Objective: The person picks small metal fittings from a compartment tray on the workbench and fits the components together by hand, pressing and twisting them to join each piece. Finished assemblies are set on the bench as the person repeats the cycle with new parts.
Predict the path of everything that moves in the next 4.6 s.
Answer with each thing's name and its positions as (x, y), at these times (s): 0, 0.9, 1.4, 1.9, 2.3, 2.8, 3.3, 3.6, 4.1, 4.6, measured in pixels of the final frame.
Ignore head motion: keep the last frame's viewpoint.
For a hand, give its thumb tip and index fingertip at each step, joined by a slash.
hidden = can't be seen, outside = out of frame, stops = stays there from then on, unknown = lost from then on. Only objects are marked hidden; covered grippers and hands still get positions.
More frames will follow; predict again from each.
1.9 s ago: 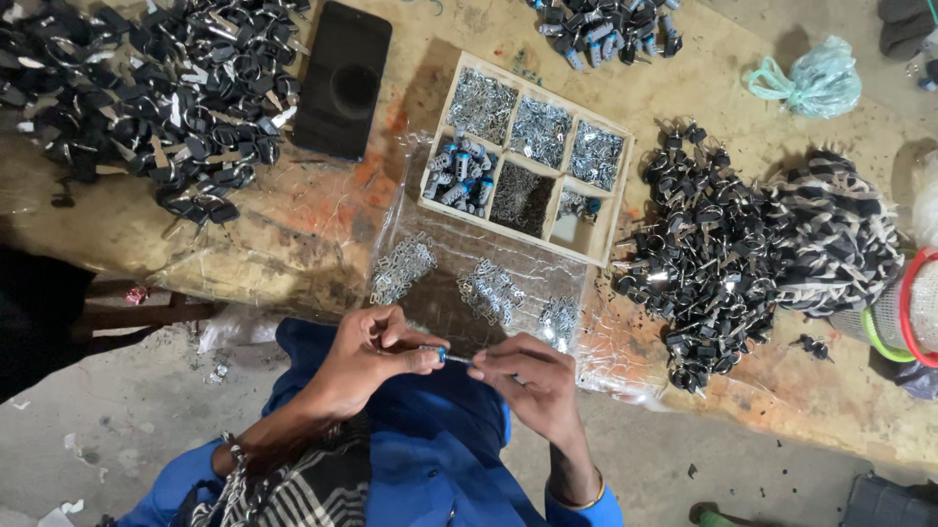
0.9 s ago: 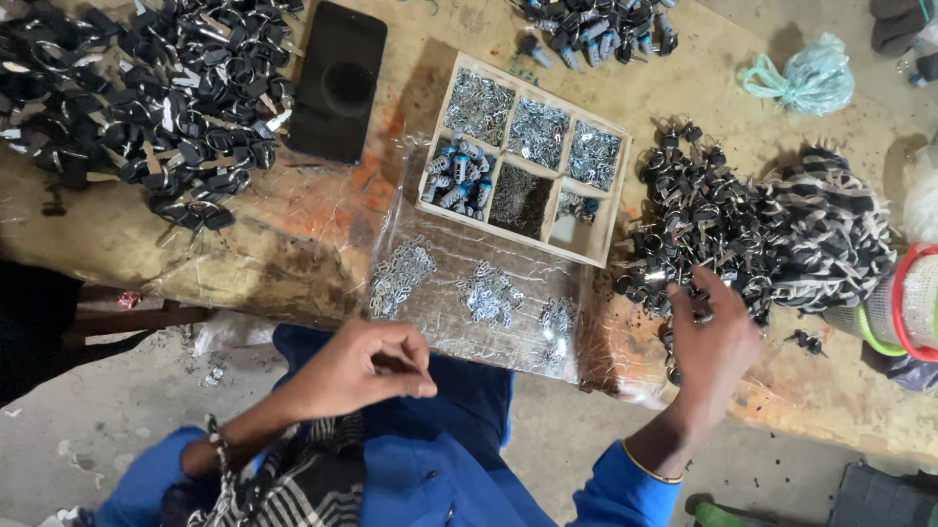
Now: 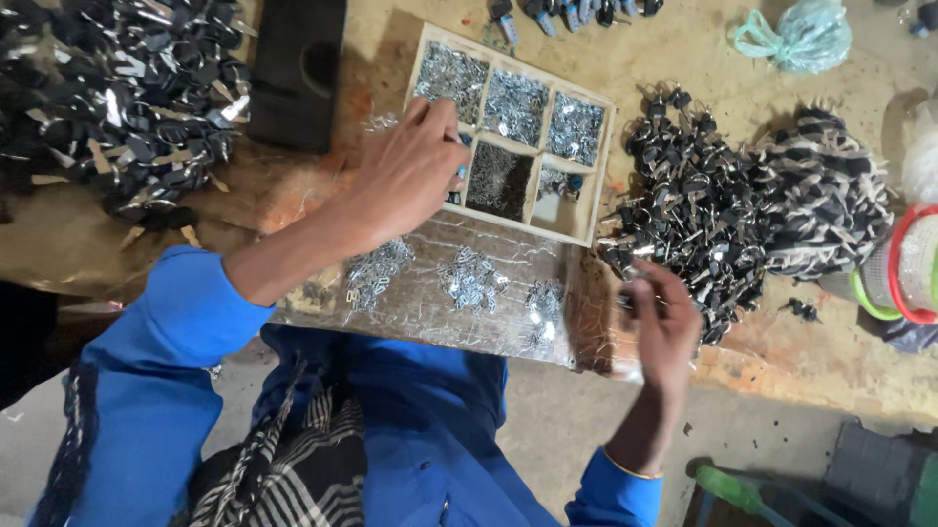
silver lock cylinder with blue cap: hidden (468, 151) (473, 125) (486, 111) (484, 114) (482, 118) (482, 118) (482, 122) (480, 130) (487, 117)
black-headed keys on a ring: (630, 297) (574, 253) (543, 228) stops
left hand: (457, 180)/(451, 170) (480, 165)/(480, 137) (476, 138)/(479, 112) (478, 123)/(482, 99) (481, 129)/(481, 105) (481, 130)/(479, 110) (483, 129)/(480, 110) (486, 131)/(480, 113) (481, 134)/(482, 116) (479, 127)/(480, 105)
right hand: (643, 287)/(637, 272) (517, 197)/(516, 179) (501, 144)/(499, 129) (510, 132)/(514, 118) (509, 121)/(506, 110) (496, 121)/(492, 106) (498, 122)/(493, 110) (494, 128)/(489, 115) (494, 141)/(493, 114) (507, 132)/(508, 117)

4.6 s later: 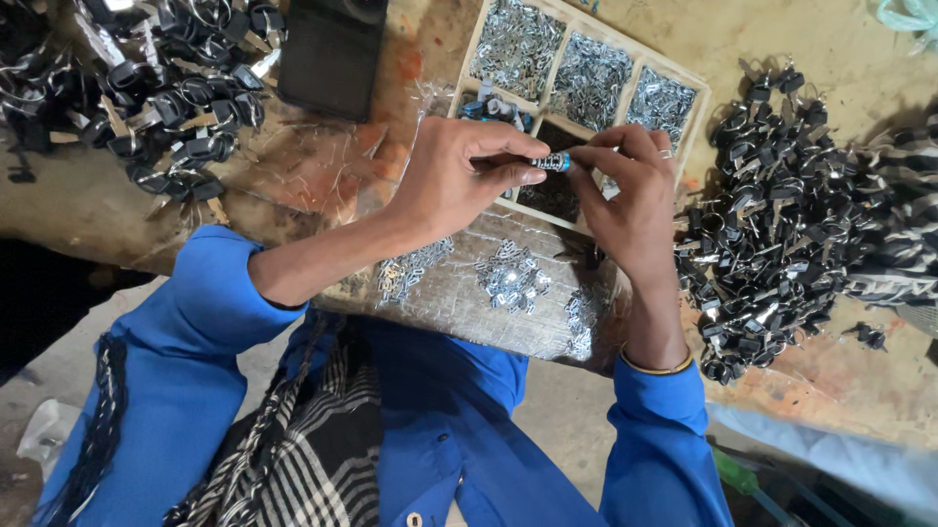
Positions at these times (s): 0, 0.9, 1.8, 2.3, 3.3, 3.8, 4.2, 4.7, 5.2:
silver lock cylinder with blue cap: (551, 162) (547, 176) (555, 182) (555, 186) (549, 188) (550, 198) (544, 221) (455, 365) (454, 389)
left hand: (540, 174)/(545, 147) (540, 184)/(538, 167) (540, 186)/(544, 171) (537, 189)/(543, 177) (535, 191)/(538, 179) (535, 204)/(534, 192) (532, 229)/(528, 211) (441, 374)/(436, 359) (443, 397)/(443, 379)
right hand: (571, 169)/(575, 153) (562, 178)/(560, 163) (570, 174)/(567, 162) (588, 170)/(599, 165) (565, 194)/(566, 173) (589, 233)/(598, 216) (579, 318)/(591, 315) (528, 395)/(556, 371) (529, 406)/(533, 405)

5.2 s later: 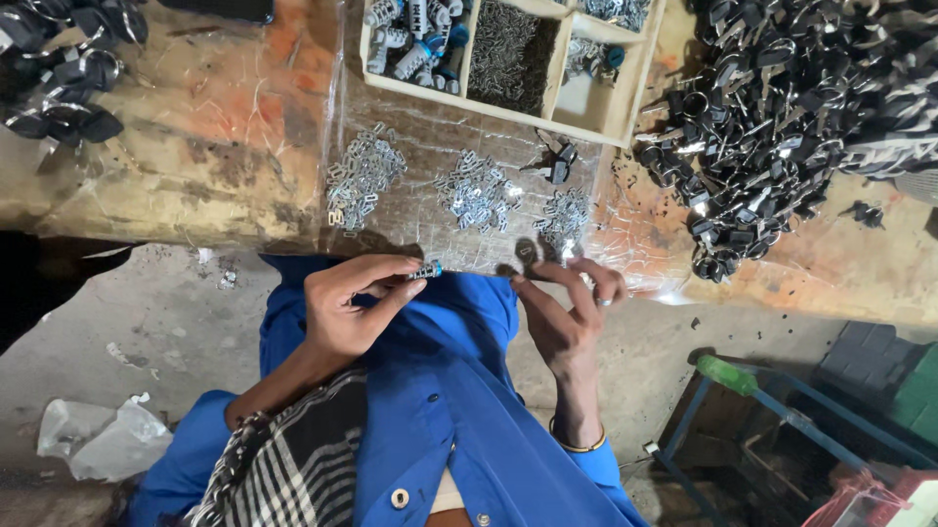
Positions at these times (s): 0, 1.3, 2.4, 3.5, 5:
silver lock cylinder with blue cap: (425, 271) (415, 264) (361, 259) (421, 272) (414, 271)
left hand: (414, 282)/(410, 260) (407, 281)/(399, 263) (355, 272)/(344, 252) (413, 288)/(409, 267) (405, 286)/(401, 268)
right hand: (515, 286)/(516, 278) (444, 283)/(462, 258) (381, 266)/(384, 239) (441, 283)/(451, 272) (446, 304)/(450, 295)

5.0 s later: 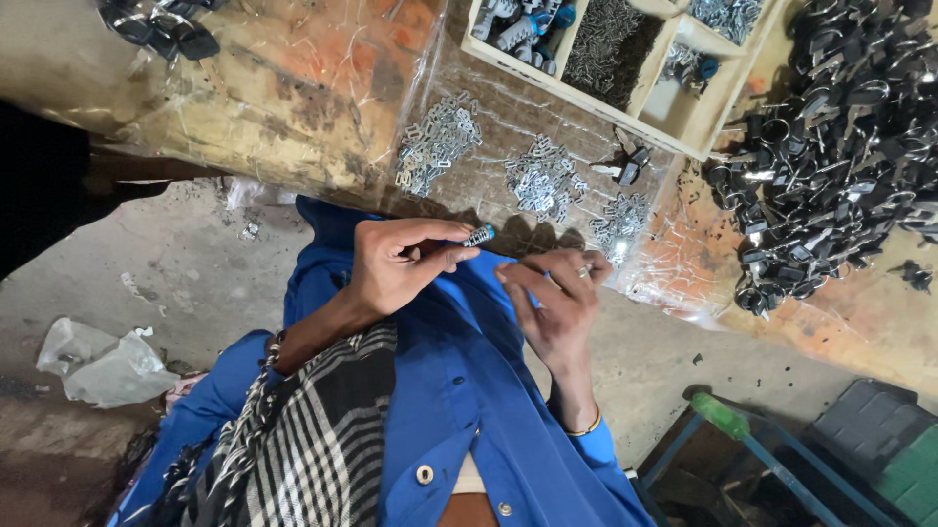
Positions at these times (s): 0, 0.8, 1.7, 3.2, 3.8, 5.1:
silver lock cylinder with blue cap: (479, 236) (486, 250) (480, 235) (460, 222) (494, 240) (499, 242)
left hand: (467, 250)/(468, 230) (472, 265)/(472, 247) (467, 250)/(468, 230) (450, 240)/(446, 222) (476, 256)/(480, 239) (488, 259)/(485, 238)
right hand: (501, 277)/(509, 267) (495, 261)/(509, 240) (519, 268)/(523, 263) (487, 256)/(484, 245) (496, 259)/(514, 237) (513, 262)/(578, 234)

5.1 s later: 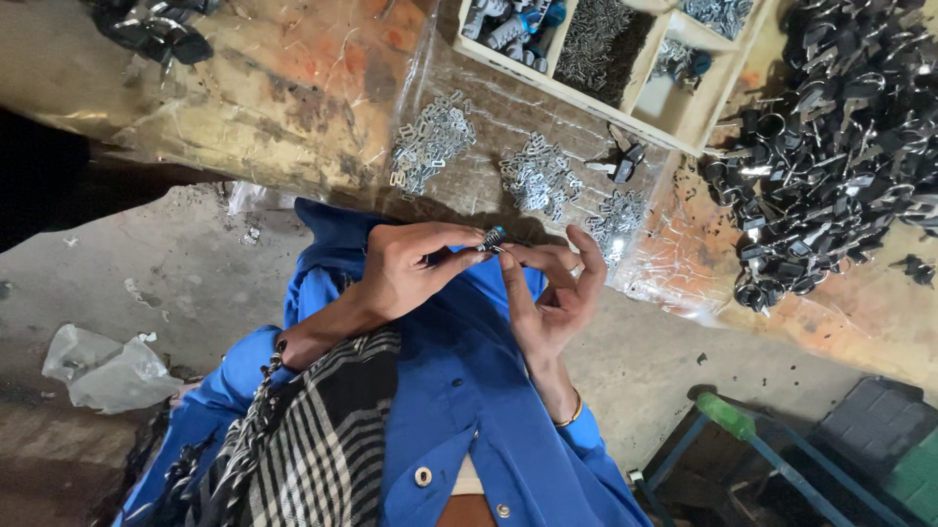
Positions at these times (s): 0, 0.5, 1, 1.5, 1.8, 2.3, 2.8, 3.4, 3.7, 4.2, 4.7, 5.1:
silver lock cylinder with blue cap: (491, 239) (499, 256) (497, 258) (502, 243) (503, 244) hidden hidden hidden hidden hidden hidden hidden
black-headed keys on a ring: (627, 160) (627, 160) (647, 179) (560, 248) (528, 250) hidden hidden hidden hidden hidden hidden hidden
black-headed keys on a ring: hidden hidden hidden hidden hidden hidden (737, 220) (720, 210) (628, 166) (618, 153) stops
left hand: (480, 256)/(477, 234) (478, 268)/(481, 254) (501, 270)/(504, 232) (503, 249)/(506, 229) (503, 255)/(505, 233) (520, 278)/(520, 249) (546, 146)/(544, 125) outside outside outside outside outside
right hand: (506, 259)/(570, 229) (485, 270)/(504, 248) (633, 188)/(663, 171) (554, 258)/(564, 236) (515, 257)/(526, 233) (874, 159)/(916, 138) (787, 206)/(811, 193) (789, 224)/(795, 199) (667, 180)/(674, 150) (678, 79)/(691, 45) outside outside

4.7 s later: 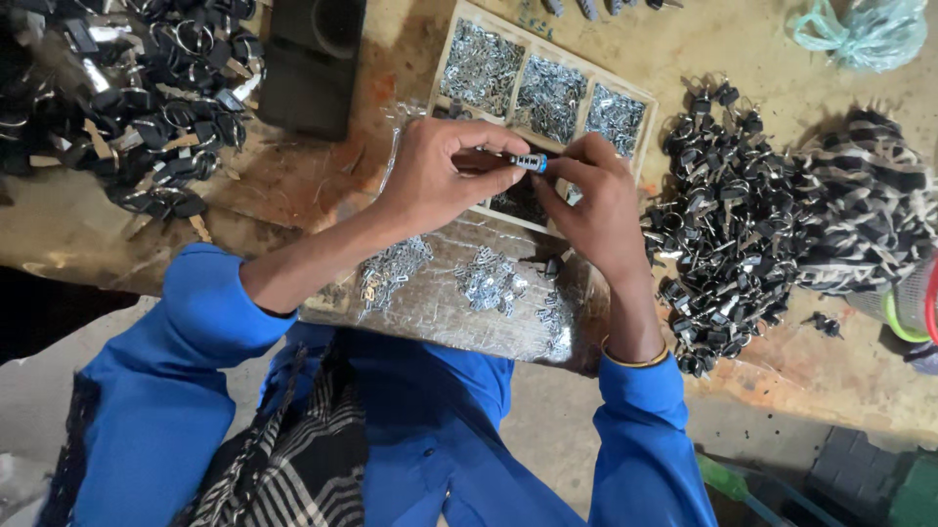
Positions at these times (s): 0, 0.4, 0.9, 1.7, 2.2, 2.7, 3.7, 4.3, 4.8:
silver lock cylinder with blue cap: (529, 162) (541, 141) (540, 150) (528, 152) (523, 153) (524, 153) (525, 175) (511, 177) (533, 170)
left hand: (516, 172)/(523, 147) (527, 153)/(537, 125) (526, 163)/(532, 141) (523, 165)/(525, 142) (521, 163)/(523, 142) (521, 161)/(525, 141) (525, 186)/(528, 167) (522, 192)/(526, 172) (525, 182)/(526, 162)
right hand: (539, 185)/(548, 168) (550, 163)/(556, 150) (562, 151)/(570, 138) (546, 157)/(542, 145) (539, 157)/(536, 145) (541, 155)/(541, 142) (535, 179)/(539, 169) (548, 194)/(524, 171) (547, 166)/(548, 153)

